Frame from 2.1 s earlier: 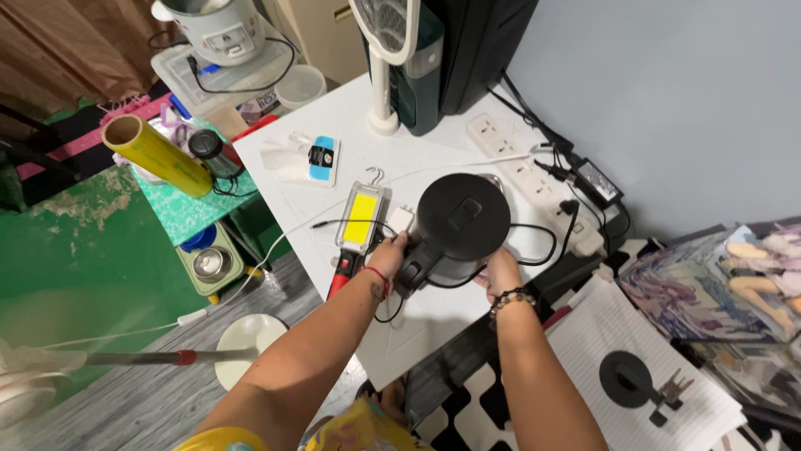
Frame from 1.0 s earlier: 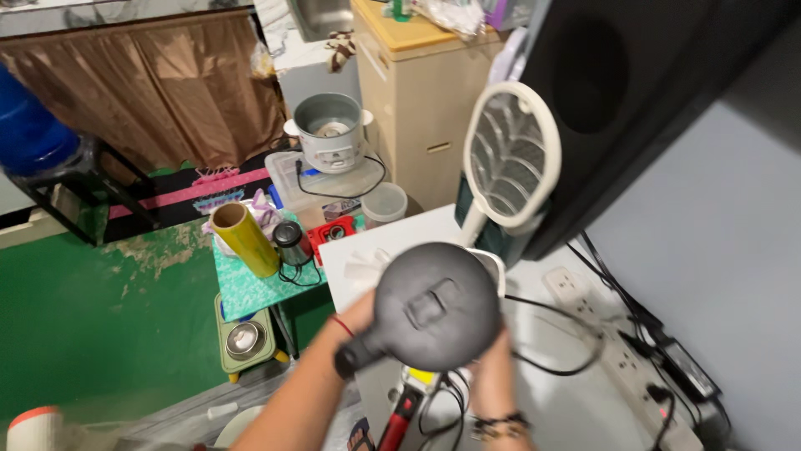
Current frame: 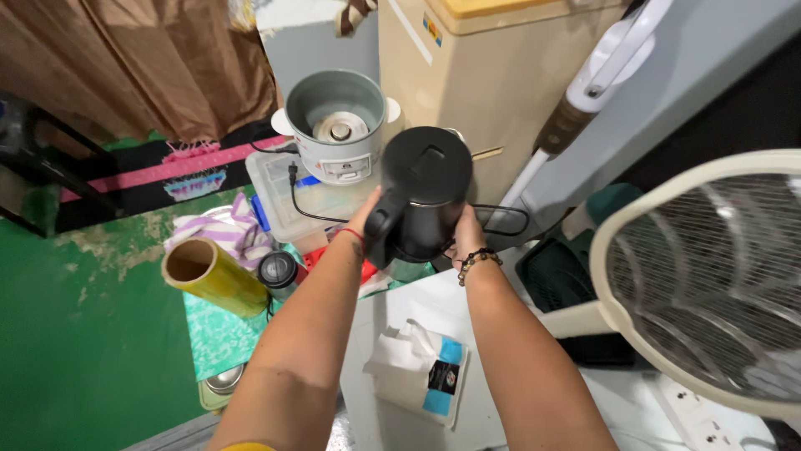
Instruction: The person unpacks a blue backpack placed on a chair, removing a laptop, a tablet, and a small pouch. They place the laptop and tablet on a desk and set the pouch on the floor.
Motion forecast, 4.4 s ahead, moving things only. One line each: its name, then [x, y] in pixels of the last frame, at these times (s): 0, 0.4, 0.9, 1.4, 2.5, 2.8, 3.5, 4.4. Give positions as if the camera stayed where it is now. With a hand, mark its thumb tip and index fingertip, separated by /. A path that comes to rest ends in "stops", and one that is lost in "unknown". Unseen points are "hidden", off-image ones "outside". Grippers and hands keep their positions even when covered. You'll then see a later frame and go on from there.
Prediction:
blue and white tissue pack: [421, 372] [421, 372] [421, 372] [421, 372] [431, 377] [436, 363] outside [460, 432]
left hand: [381, 187]/[406, 197] [386, 184]/[405, 194] [384, 178]/[383, 194] [372, 228]/[360, 225] [412, 407]/[425, 326] [420, 359]/[405, 323] outside [439, 427]/[429, 418]
right hand: [463, 198]/[444, 208] [463, 200]/[445, 208] [466, 198]/[455, 216] [466, 202]/[451, 222] outside/[563, 447] outside outside outside

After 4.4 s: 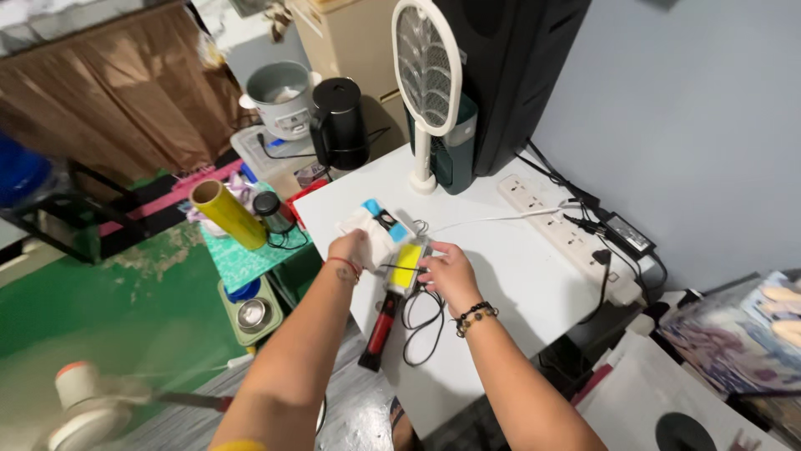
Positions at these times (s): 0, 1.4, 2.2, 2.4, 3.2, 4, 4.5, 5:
blue and white tissue pack: [377, 231] [388, 159] stops
LED work light with red handle: [394, 296] [394, 296] [391, 278] [396, 280] [342, 255] [403, 277] [415, 285] [424, 278]
black USB cable: [423, 319] [425, 320] [455, 317] [441, 314] [466, 323] [496, 335] stops
small coin: hidden hidden hidden hidden hidden [411, 301] [417, 311] [439, 301]
left hand: [363, 229]/[362, 235] [384, 275]/[377, 280] [385, 317]/[368, 304] [392, 323]/[375, 315] [353, 293]/[342, 282] [384, 317]/[407, 306] [398, 327]/[421, 326] [426, 315]/[428, 321]
right hand: [429, 259]/[430, 247] [426, 278]/[428, 270] [495, 306]/[504, 293] [456, 284]/[457, 283] [488, 287]/[483, 295] [432, 250]/[419, 243] [434, 253]/[423, 249] [434, 300]/[444, 291]

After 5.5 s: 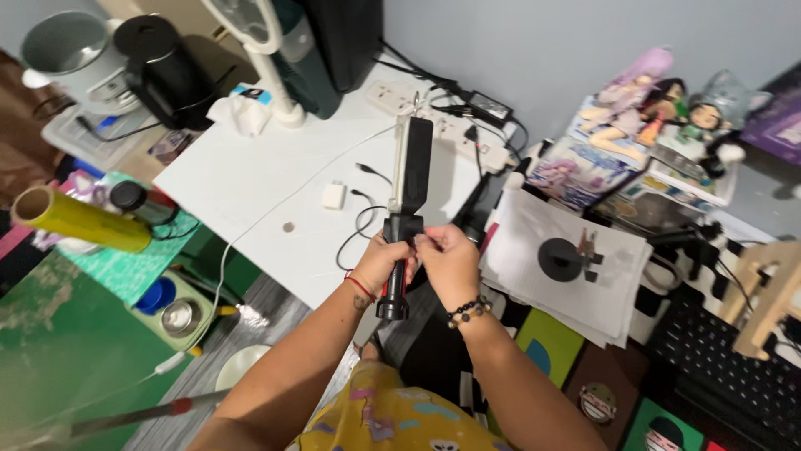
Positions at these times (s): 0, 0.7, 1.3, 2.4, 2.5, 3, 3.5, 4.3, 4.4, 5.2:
LED work light with red handle: [404, 213] [417, 231] [340, 214] [258, 139] [261, 137] [269, 130] stops
black USB cable: [360, 225] [360, 225] [360, 225] [360, 225] [360, 225] [360, 225] [317, 184] [196, 133] [216, 141] [258, 171]
white USB charger: [333, 195] [333, 195] [333, 195] [333, 195] [333, 195] [333, 195] [334, 189] [161, 136] [179, 145] [221, 140]
small coin: [422, 238] [525, 280] stops
small coin: [288, 227] [288, 227] [288, 227] [288, 227] [288, 227] [288, 227] [288, 227] [288, 227] [303, 230] [435, 257]
left hand: [411, 251]/[411, 249] [421, 262]/[419, 264] [356, 249]/[339, 244] [285, 145]/[268, 158] [290, 140]/[271, 154] [311, 176]/[307, 166] [341, 188]/[334, 179] [182, 129]/[158, 130] [199, 136]/[170, 145] [262, 131]/[218, 139]
right hand: [423, 235]/[424, 232] [523, 279]/[528, 281] [347, 213]/[363, 195] [357, 171]/[353, 169] [371, 172]/[367, 171] [362, 182]/[392, 171] [375, 190]/[381, 195] [273, 191]/[276, 189] [275, 221]/[279, 210] [342, 217]/[342, 218]

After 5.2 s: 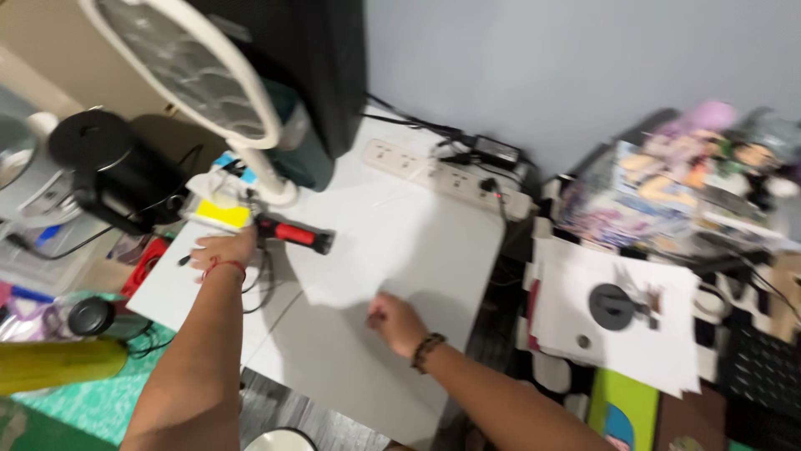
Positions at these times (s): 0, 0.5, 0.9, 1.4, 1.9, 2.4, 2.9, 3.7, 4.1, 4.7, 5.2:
black USB cable: [259, 278] [243, 266] stops
white USB charger: [201, 244] [232, 233] stops
small coin: [483, 332] [585, 335] [583, 322] stops
black and white checkered cloth: [551, 370] [551, 370] [536, 406] [518, 420] [510, 379] [487, 410] [519, 344] stops
white power strip: [444, 178] [444, 178] [444, 178] [444, 178] [444, 178] [444, 178] [444, 178] [442, 163] [439, 158] [440, 147] [446, 140]
black power adapter with coiled cord: [497, 150] [497, 150] [497, 150] [497, 150] [497, 150] [497, 150] [497, 150] [471, 129] [467, 97] [510, 129] [510, 129]
left hand: [251, 226]/[198, 245] [451, 301]/[458, 292] [529, 375]/[505, 349] [494, 357]/[481, 345] outside outside [416, 256]/[414, 257] [450, 178]/[408, 176] [445, 167]/[397, 169] [443, 155]/[410, 155] [440, 174]/[426, 165]
right hand: [374, 315]/[373, 316] [594, 337]/[596, 330] [612, 382]/[608, 372] outside outside [524, 376]/[518, 377] [527, 223]/[530, 206] [475, 149]/[472, 136] [457, 127]/[464, 120] [516, 155]/[520, 146] [517, 178]/[516, 155]

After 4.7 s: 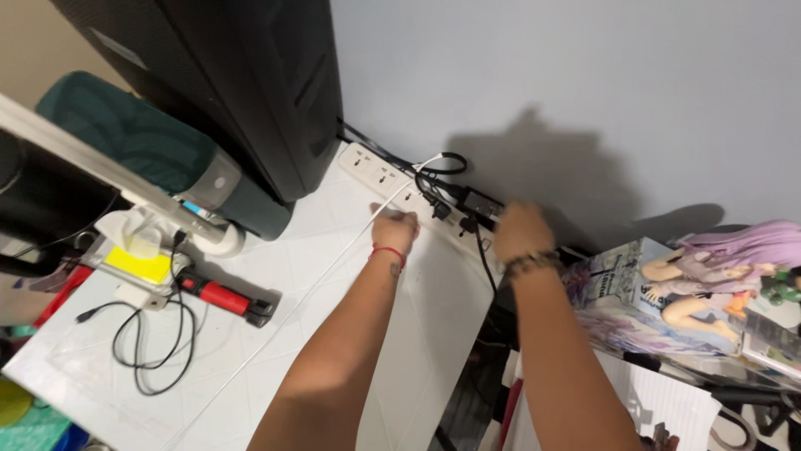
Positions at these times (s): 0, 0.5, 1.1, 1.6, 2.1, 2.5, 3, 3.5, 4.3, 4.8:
white power cord with plug: [300, 301] [300, 301] [300, 301] [300, 301] [401, 170] [411, 131] [303, 283] outside outside outside
left hand: [414, 214]/[379, 205] [409, 235]/[397, 218] [394, 311]/[399, 308] [384, 217]/[380, 215] [407, 166]/[399, 174] [404, 130]/[398, 137] [294, 228]/[299, 242] outside unknown
right hand: [499, 228]/[506, 215] [497, 253]/[500, 225] [482, 282]/[487, 260] [441, 231]/[449, 209] [409, 213]/[431, 197] [408, 218]/[431, 195] [342, 324]/[338, 280] outside outside outside

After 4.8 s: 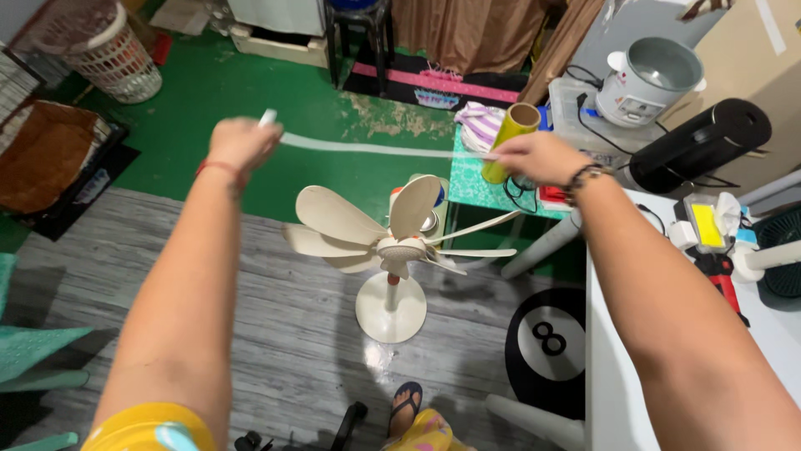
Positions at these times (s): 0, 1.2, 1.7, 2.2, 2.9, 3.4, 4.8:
cream stand fan: [397, 257] [433, 289] [478, 298] [530, 290] [562, 273] stops
white power cord with plug: [382, 149] [459, 267] [545, 288] hidden hidden hidden hidden
left hand: [276, 131]/[270, 148] [448, 262]/[440, 264] [501, 286]/[499, 283] [557, 288]/[561, 287] [764, 309]/[757, 304] outside outside
right hand: [503, 162]/[492, 156] [527, 245]/[516, 240] [584, 290]/[571, 286] [642, 377]/[625, 366] outside outside outside

